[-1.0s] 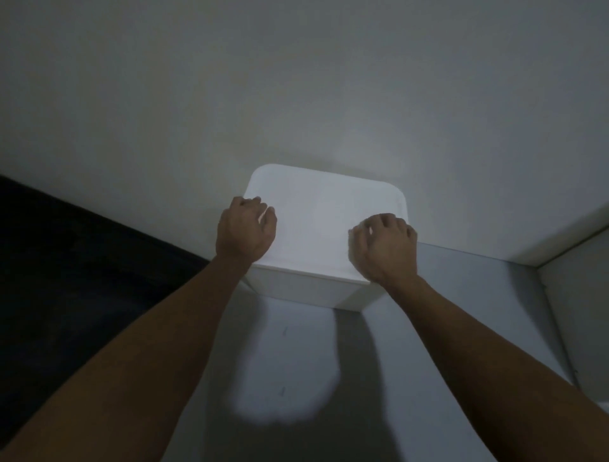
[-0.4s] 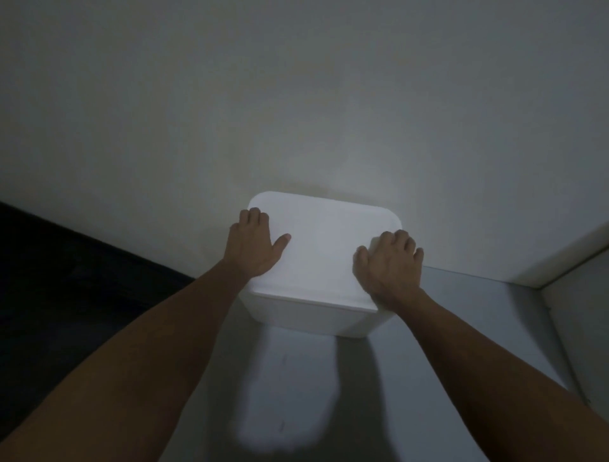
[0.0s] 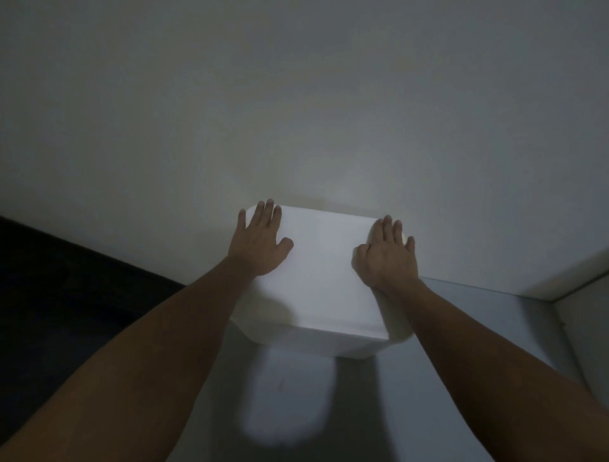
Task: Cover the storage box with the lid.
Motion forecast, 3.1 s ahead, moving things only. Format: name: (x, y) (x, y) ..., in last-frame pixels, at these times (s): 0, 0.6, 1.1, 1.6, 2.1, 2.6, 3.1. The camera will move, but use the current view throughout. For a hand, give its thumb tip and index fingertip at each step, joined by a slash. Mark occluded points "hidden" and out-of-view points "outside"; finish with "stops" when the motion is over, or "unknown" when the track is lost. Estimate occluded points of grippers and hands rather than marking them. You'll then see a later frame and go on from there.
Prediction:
left hand: (286, 238)/(274, 207) (273, 237)/(267, 209) (230, 224)/(227, 243) (231, 243)/(228, 279) (233, 242)/(228, 263) (299, 331)/(301, 256) (299, 323)/(303, 249)
right hand: (365, 246)/(384, 222) (363, 248)/(385, 225) (408, 248)/(411, 255) (416, 273)/(407, 292) (415, 281)/(422, 282) (352, 346)/(383, 273) (357, 338)/(384, 268)

